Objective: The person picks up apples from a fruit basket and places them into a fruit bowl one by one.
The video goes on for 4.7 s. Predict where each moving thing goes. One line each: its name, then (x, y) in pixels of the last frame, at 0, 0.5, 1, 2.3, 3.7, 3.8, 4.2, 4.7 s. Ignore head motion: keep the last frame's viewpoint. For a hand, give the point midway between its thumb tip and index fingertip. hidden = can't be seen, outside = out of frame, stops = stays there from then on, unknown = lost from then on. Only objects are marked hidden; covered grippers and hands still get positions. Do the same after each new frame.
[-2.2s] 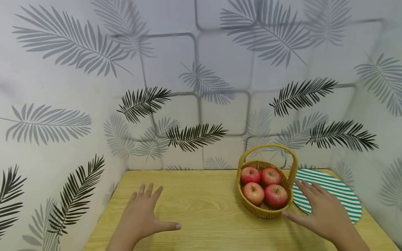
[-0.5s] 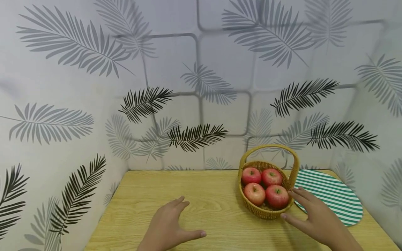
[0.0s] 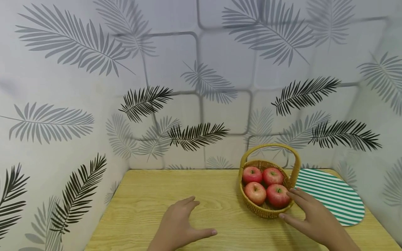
left hand: (208, 209) (219, 208) (230, 209) (252, 200) (254, 193) stops

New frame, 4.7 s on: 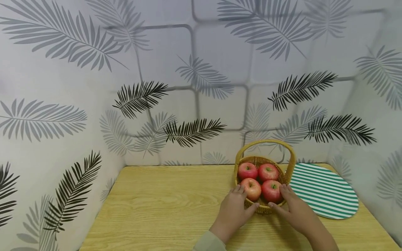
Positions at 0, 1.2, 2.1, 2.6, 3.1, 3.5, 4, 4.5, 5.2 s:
wicker basket of red apples: (261, 185) (254, 187) (247, 191) (243, 193) (239, 196) (236, 197) (233, 198) (229, 200) (224, 202)
left hand: (249, 190) (243, 194) (236, 198) (234, 201) (231, 204) (229, 207) (224, 209) (221, 210) (215, 214)
right hand: (269, 188) (263, 191) (256, 195) (254, 197) (251, 200) (248, 202) (245, 204) (241, 206) (235, 209)

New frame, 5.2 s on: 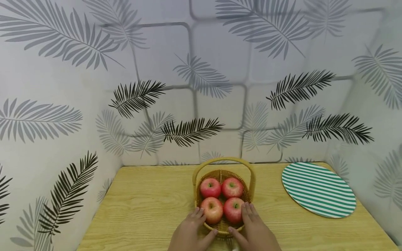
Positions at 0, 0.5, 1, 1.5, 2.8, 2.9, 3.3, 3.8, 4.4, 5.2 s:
wicker basket of red apples: (222, 202) (218, 204) (213, 206) (211, 208) (200, 211) stops
left hand: (213, 214) (208, 216) (204, 219) (201, 221) (189, 225) (188, 225) (187, 226) (186, 226) (185, 227) (207, 224)

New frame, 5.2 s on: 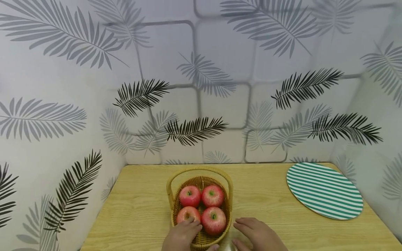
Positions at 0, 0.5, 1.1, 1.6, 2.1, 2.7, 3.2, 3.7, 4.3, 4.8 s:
left hand: (211, 224) (226, 227) (237, 226) (246, 223) (252, 217) (265, 214) (270, 211) (278, 210) (285, 205) (293, 196)
right hand: (231, 223) (244, 220) (256, 216) (267, 214) (277, 211) (289, 209) (296, 207) (306, 205) (311, 200) (315, 200)

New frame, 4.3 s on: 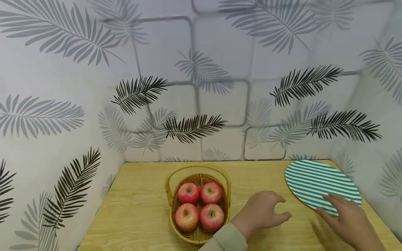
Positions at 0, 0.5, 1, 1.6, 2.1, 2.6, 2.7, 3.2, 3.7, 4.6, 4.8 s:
round green and white striped mat: (323, 188) (323, 188) (323, 188) (323, 188) (323, 188) (322, 186) (323, 187) (322, 187) (320, 189) (317, 193) (314, 194)
left hand: (283, 202) (291, 194) (291, 193) (290, 196) (295, 197) (298, 199) (297, 199) (295, 201) (293, 200) (293, 203) (293, 206)
right hand: (309, 197) (313, 197) (318, 197) (319, 195) (317, 200) (316, 201) (315, 201) (316, 201) (315, 206) (313, 209) (312, 210)

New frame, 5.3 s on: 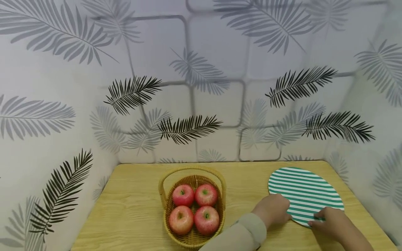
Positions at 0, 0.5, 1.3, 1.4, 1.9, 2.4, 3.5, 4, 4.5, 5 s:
round green and white striped mat: (306, 198) (302, 200) (295, 202) (294, 203) (288, 205) (284, 207) (277, 208) (274, 209) (271, 210) (269, 211)
left hand: (282, 209) (278, 211) (273, 214) (272, 214) (266, 217) (262, 220) (258, 223) (254, 224) (251, 225) (249, 226)
right hand: (302, 215) (299, 218) (293, 220) (292, 220) (287, 222) (283, 225) (278, 227) (275, 227) (273, 228) (271, 229)

